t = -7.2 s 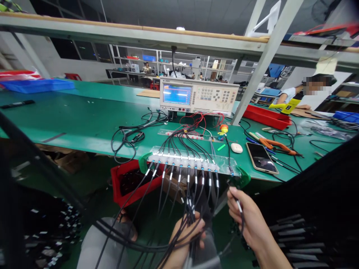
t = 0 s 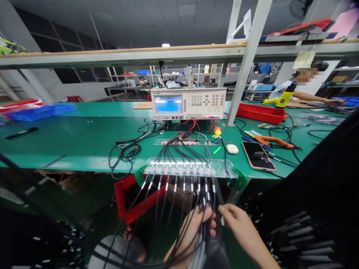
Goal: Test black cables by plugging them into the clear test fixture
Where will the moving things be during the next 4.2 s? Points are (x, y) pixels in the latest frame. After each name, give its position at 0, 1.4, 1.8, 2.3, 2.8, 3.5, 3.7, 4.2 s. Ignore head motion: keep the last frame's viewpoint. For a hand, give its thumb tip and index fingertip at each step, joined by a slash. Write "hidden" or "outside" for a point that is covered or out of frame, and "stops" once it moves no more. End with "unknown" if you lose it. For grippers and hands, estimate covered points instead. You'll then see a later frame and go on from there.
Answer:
bundle of black cables: (203, 217) hidden (199, 209) (204, 210) (205, 210) (206, 211) (204, 218) (210, 230)
black cable with grey sleeve: hidden (231, 201) (232, 200) (232, 198) (231, 198) (232, 199) (231, 215) hidden
right hand: (218, 207)/(219, 215) (231, 179)/(224, 179) (231, 178)/(225, 178) (230, 176)/(226, 176) (234, 181)/(227, 181) (228, 176)/(225, 181) (223, 195)/(222, 205) (219, 193)/(211, 193)

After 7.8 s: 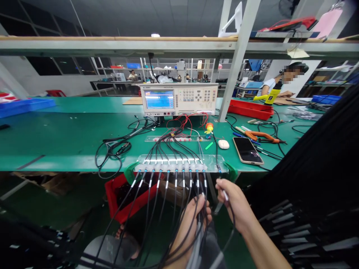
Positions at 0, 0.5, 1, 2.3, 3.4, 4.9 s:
bundle of black cables: hidden (202, 215) (191, 210) (199, 210) (197, 222) (202, 222)
black cable with grey sleeve: hidden (207, 199) (223, 199) (224, 193) hidden hidden
black cable with grey sleeve: hidden hidden hidden hidden (206, 199) (227, 195)
right hand: (217, 178)/(216, 189) (207, 192)/(202, 196) (221, 177)/(217, 183) (224, 170)/(216, 174) (212, 193)/(208, 189) (223, 171)/(218, 173)

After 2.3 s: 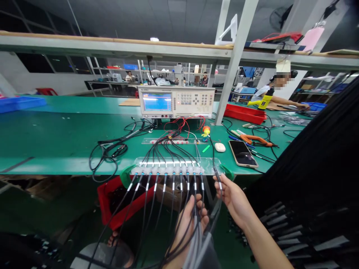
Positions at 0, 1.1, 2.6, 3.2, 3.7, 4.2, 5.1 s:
bundle of black cables: (196, 214) (194, 226) (199, 226) (198, 228) (198, 229) (199, 230) (201, 232)
black cable with grey sleeve: hidden (203, 203) (223, 198) (223, 199) (223, 199) (211, 216) hidden
left hand: (193, 194)/(198, 195) (199, 209)/(204, 211) (205, 210)/(207, 210) (201, 211)/(206, 212) (200, 210)/(207, 213) unknown
right hand: (220, 174)/(213, 177) (209, 196)/(205, 193) (220, 174)/(215, 176) (221, 176)/(213, 179) (218, 172)/(213, 178) (210, 199)/(208, 199) (212, 184)/(205, 186)

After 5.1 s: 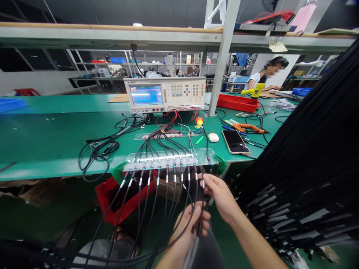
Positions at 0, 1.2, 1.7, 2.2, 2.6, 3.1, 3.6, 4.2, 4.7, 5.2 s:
bundle of black cables: (195, 220) (189, 220) (187, 222) (188, 225) (189, 228) (191, 231) (183, 221) (184, 221) (182, 218) (169, 213)
black cable with grey sleeve: (203, 194) (214, 188) (215, 188) (214, 187) hidden hidden hidden hidden hidden hidden
black cable with grey sleeve: hidden hidden hidden hidden hidden (202, 201) (218, 194) (219, 192) (219, 191) (217, 190)
left hand: (201, 204)/(204, 203) (193, 201)/(201, 200) (187, 197)/(200, 200) unknown
right hand: (204, 174)/(198, 176) (209, 164)/(208, 169) (212, 164)/(207, 169) (211, 165)/(208, 173) (204, 196)/(202, 193) (202, 183)/(195, 184) (214, 170)/(211, 174) (211, 167)/(211, 173) (211, 166)/(210, 172) (211, 164)/(208, 169)

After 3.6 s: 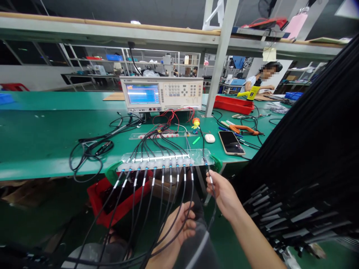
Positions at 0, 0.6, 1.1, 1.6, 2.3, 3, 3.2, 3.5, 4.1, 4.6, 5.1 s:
bundle of black cables: (178, 223) (179, 222) (177, 219) (163, 215) (147, 209) (147, 209) (152, 205) (143, 212) (136, 219) (146, 212) (147, 218)
black cable with grey sleeve: (214, 194) (214, 193) (214, 192) (212, 190) (209, 186) hidden hidden hidden hidden hidden hidden
right hand: (210, 171)/(206, 175) (207, 168)/(207, 174) (206, 166)/(206, 173) (207, 165)/(204, 169) (204, 166)/(201, 171) (192, 207)/(191, 198) (193, 179)/(183, 192) (177, 202)/(177, 224) (167, 210)/(165, 227) (165, 206)/(163, 221) (166, 215)/(160, 227)

